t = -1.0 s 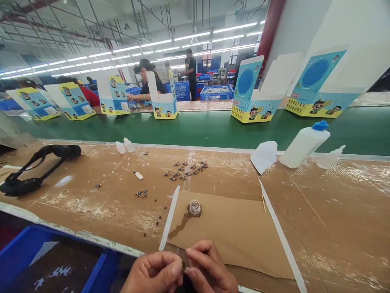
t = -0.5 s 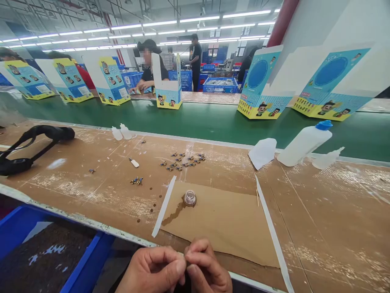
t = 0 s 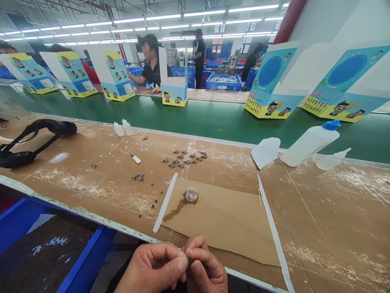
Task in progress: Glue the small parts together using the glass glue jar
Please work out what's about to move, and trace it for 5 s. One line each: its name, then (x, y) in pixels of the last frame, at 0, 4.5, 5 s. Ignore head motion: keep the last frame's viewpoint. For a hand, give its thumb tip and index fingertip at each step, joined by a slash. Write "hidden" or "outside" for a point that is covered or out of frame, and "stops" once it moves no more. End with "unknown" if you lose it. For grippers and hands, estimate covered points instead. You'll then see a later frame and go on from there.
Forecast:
small metallic part with pin: hidden (137, 194) (165, 197)
left hand: (188, 257)/(181, 279) (135, 195)/(134, 190) (163, 199)/(162, 195)

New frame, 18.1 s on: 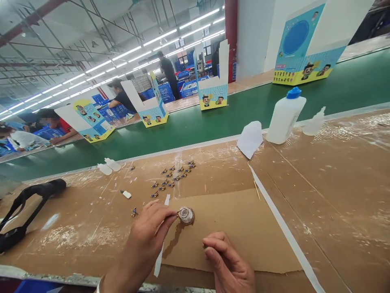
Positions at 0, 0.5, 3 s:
small metallic part with pin: (178, 214) (185, 208) (203, 268)
left hand: (173, 216)/(177, 217) (180, 205)/(185, 209) (194, 277)/(198, 275)
right hand: (211, 249)/(205, 245) (211, 248)/(205, 244) (213, 272)/(207, 266)

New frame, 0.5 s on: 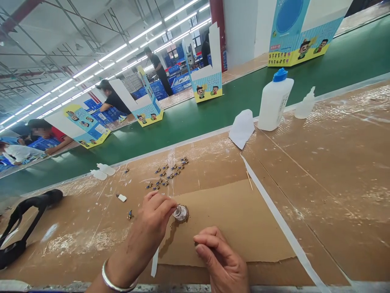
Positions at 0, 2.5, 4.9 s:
small metallic part with pin: (177, 207) (193, 267) (193, 278)
left hand: (171, 204)/(177, 208) (185, 277)/(187, 275) unknown
right hand: (201, 246)/(196, 242) (204, 270)/(197, 264) (204, 275)/(198, 274)

